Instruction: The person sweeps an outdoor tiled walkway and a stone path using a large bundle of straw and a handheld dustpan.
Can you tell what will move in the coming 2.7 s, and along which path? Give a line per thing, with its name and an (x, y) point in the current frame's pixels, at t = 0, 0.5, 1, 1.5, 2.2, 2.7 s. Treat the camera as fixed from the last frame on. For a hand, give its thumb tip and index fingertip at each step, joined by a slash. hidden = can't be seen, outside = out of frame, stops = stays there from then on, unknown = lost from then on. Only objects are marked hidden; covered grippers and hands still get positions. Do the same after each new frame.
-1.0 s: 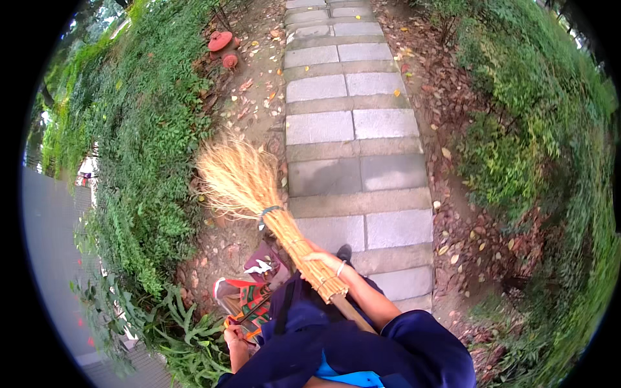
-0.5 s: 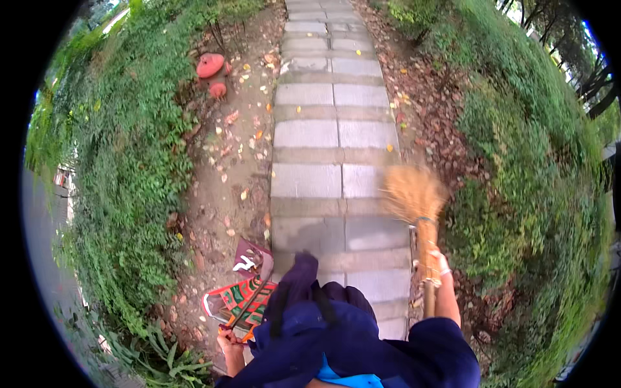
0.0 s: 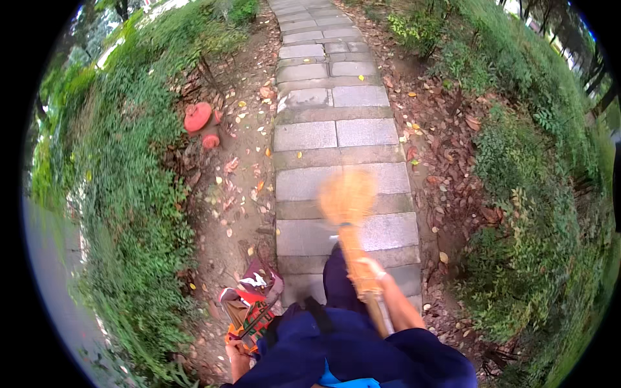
straw broom: (350, 236) (320, 145) (422, 82) (306, 42) (376, 12) (298, 4)
maroon long-handled dustpan with colorful bag: (252, 301) (252, 232) (263, 168) (272, 95) (280, 50) (280, 30)
left hand: (236, 341)/(233, 346) (235, 276)/(232, 280) (246, 199)/(242, 204) (257, 108)/(255, 109) (271, 55)/(269, 55) (272, 30)/(270, 29)
right hand: (363, 261)/(357, 264) (342, 168)/(340, 163) (430, 92)/(425, 97) (325, 48)/(321, 53) (382, 14)/(379, 19) (310, 5)/(307, 10)

